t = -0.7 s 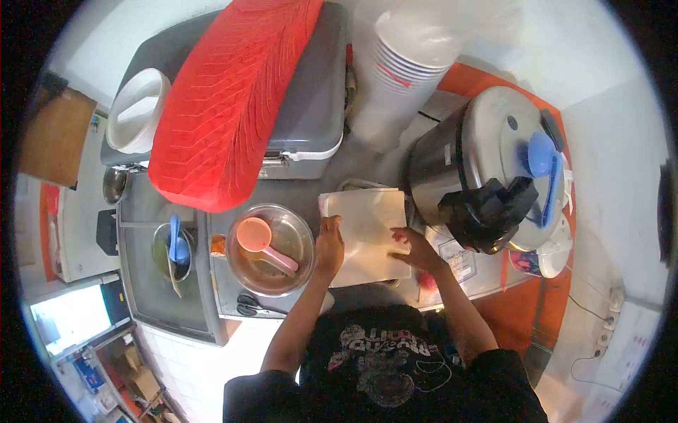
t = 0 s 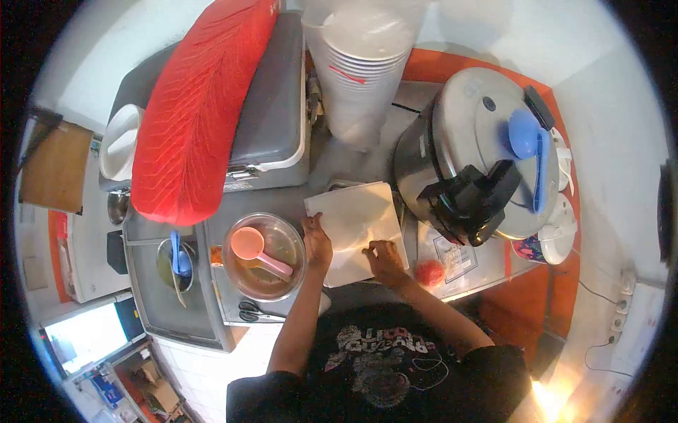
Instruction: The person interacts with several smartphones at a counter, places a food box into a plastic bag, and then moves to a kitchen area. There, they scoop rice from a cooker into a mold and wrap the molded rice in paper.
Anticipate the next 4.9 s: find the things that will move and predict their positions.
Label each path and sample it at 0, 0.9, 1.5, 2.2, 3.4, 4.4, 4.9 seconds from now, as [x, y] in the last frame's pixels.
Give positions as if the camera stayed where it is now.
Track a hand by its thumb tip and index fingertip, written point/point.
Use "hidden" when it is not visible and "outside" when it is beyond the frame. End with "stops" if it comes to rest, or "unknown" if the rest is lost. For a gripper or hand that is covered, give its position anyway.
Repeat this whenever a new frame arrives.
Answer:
thin white wrapping paper sheet: [356, 236] [356, 236] [356, 236] [360, 234] [355, 237] [354, 265] [337, 298]
left hand: [319, 225]/[320, 210] [332, 251]/[316, 228] [349, 206]/[353, 201] [360, 238]/[362, 229] [347, 240]/[347, 234] [344, 261]/[350, 255] [353, 312]/[356, 274]
right hand: [371, 251]/[368, 242] [371, 249]/[358, 227] [369, 245]/[356, 224] [371, 248]/[363, 232] [379, 230]/[380, 227] [363, 268]/[349, 242] [356, 314]/[343, 280]

